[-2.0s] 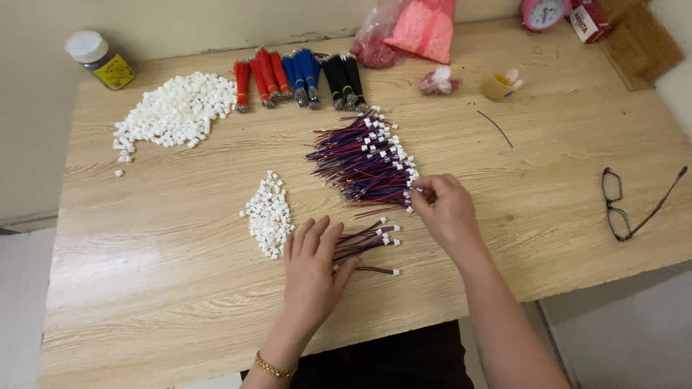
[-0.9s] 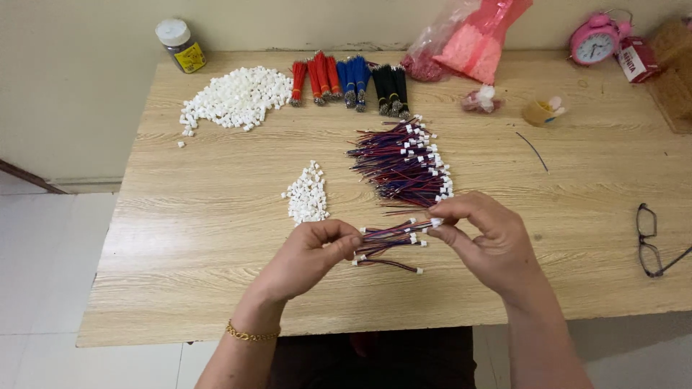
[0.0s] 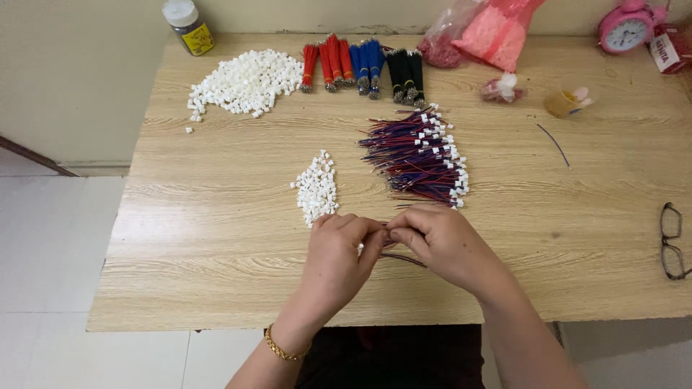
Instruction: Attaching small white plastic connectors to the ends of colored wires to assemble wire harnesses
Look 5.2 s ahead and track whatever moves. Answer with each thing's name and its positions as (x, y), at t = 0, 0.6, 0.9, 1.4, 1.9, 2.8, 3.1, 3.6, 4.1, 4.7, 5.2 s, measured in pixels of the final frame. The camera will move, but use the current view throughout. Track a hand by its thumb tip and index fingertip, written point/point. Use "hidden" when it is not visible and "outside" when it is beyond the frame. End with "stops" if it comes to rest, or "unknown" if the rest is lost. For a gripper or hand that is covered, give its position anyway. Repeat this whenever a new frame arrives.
left hand: (384, 235)/(384, 232) (387, 224)/(389, 219) (388, 222)/(386, 218) (383, 219)/(385, 219) (379, 221)/(382, 218) (370, 219)/(379, 215) (368, 217)/(371, 214) stops
right hand: (390, 229)/(389, 234) (395, 226)/(389, 226) (393, 223)/(389, 224) (396, 218)/(391, 224) (391, 222)/(389, 221) (390, 217)/(388, 219) (391, 216)/(388, 215) (385, 217)/(377, 217) (384, 213)/(378, 217) (388, 218)/(385, 221) (385, 220)/(378, 219)

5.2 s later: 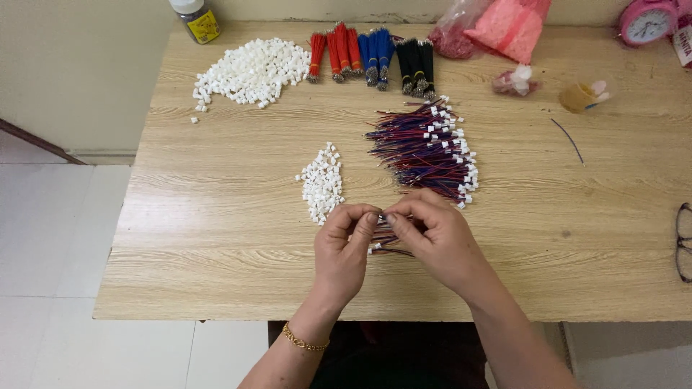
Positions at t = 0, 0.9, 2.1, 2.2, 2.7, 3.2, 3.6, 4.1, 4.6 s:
colored wire harness with white plug: (384, 217) (380, 222) (384, 235) (381, 231) (380, 221) (384, 224) (383, 240) (389, 245) (391, 243)
small white plastic connector: hidden hidden hidden hidden (300, 175) (338, 212) (372, 237) (380, 244) (382, 241)
left hand: (370, 212)/(374, 212) (371, 217)/(381, 216) (378, 241)/(381, 235) (376, 237)/(378, 231) (299, 182)/(297, 174) (336, 218)/(342, 206) (367, 236)/(382, 232) stops
right hand: (392, 216)/(384, 215) (386, 223)/(384, 226) (393, 232)/(388, 235) (392, 231)/(387, 232) (383, 224)/(379, 227) (386, 227)/(382, 230) (391, 242)/(390, 245) (398, 247)/(397, 249) (397, 243)/(402, 246)

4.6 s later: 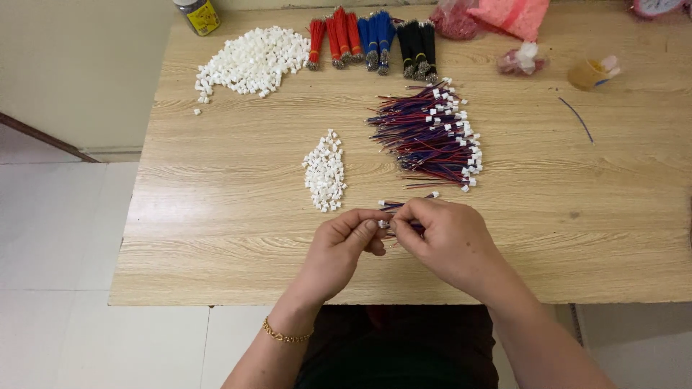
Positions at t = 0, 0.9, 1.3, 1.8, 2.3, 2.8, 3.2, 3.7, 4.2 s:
colored wire harness with white plug: (391, 225) (384, 223) (383, 218) (379, 204) (379, 204) (389, 212) (392, 212) (401, 207) (446, 176)
small white plastic connector: (383, 224) (379, 223) (377, 219) (371, 204) (372, 205) (373, 206) (377, 209) hidden hidden
left hand: (372, 222)/(386, 216) (371, 219)/(381, 214) (369, 216)/(377, 211) (363, 200)/(370, 195) (363, 199)/(370, 195) (364, 202)/(374, 198) (370, 207)/(377, 201) (374, 215)/(378, 209) (403, 240)/(396, 205)
right hand: (396, 225)/(402, 227) (389, 225)/(390, 227) (386, 217)/(387, 222) (384, 206)/(375, 204) (380, 211)/(386, 211) (387, 208)/(391, 213) (387, 209)/(393, 213) (406, 211)/(407, 202) (461, 190)/(466, 177)

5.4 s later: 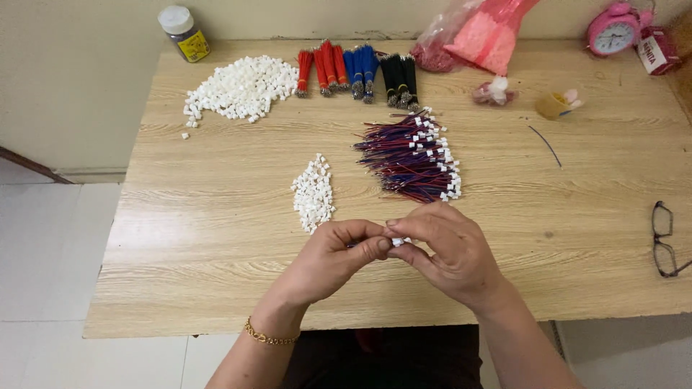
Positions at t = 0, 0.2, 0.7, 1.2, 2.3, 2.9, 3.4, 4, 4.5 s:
colored wire harness with white plug: (389, 242) (385, 246) (396, 236) (404, 226) (380, 236) (380, 232) (381, 242) (386, 232) (384, 234)
left hand: (389, 242)/(397, 241) (392, 247)/(397, 246) (364, 245)/(366, 247) (363, 240)/(365, 240) (374, 238)/(374, 238) (372, 233)/(376, 234) (340, 242)/(345, 228) (330, 209)/(329, 209) (356, 233)/(353, 224)
right hand: (388, 244)/(389, 225) (388, 250)/(388, 230) (423, 238)/(430, 208) (424, 231)/(424, 202) (387, 236)/(387, 241) (389, 230)/(384, 230) (382, 244)/(381, 243) (390, 237)/(387, 238) (387, 238)/(387, 241)

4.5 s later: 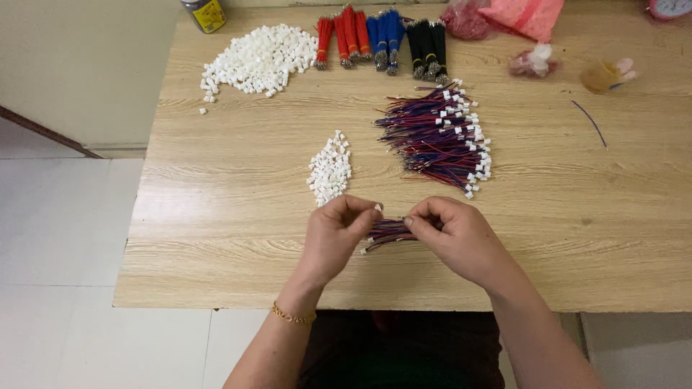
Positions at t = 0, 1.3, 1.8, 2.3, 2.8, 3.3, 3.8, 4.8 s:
colored wire harness with white plug: (407, 219) (404, 231) (401, 232) (396, 229) (391, 218) (395, 220) (395, 221) (442, 181)
small white plastic connector: (378, 207) (394, 232) (394, 232) (391, 228) (382, 216) (382, 219) (383, 220) hidden
left hand: (376, 217)/(374, 207) (389, 235)/(393, 225) (392, 232)/(398, 224) (389, 230)/(392, 220) (375, 217)/(380, 209) (376, 220)/(381, 211) (379, 221)/(382, 214) (369, 223)/(372, 213)
right hand: (410, 224)/(409, 226) (412, 235)/(411, 242) (407, 235)/(409, 239) (397, 229)/(400, 235) (396, 226)/(392, 222) (398, 224)/(402, 227) (398, 221)/(403, 227) (464, 198)/(474, 194)

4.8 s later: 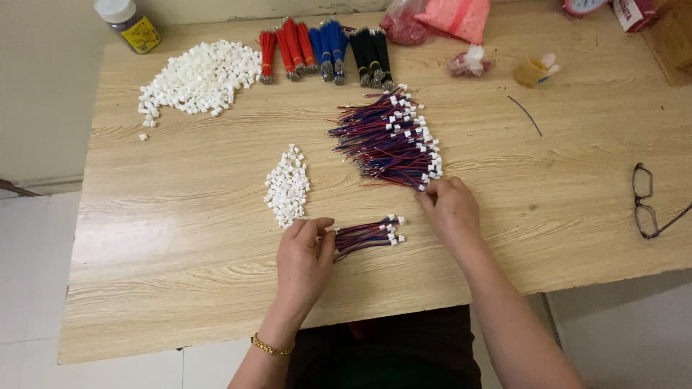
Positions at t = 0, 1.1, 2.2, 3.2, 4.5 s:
colored wire harness with white plug: hidden (353, 232) (365, 213) (367, 208) (351, 218)
left hand: (330, 233)/(331, 222) (357, 234)/(363, 233) (323, 228)/(327, 228) (325, 225)/(331, 227) (328, 222)/(338, 218)
right hand: (420, 196)/(428, 191) (361, 229)/(356, 208) (397, 204)/(397, 178) (405, 207)/(398, 175) (363, 220)/(361, 224)

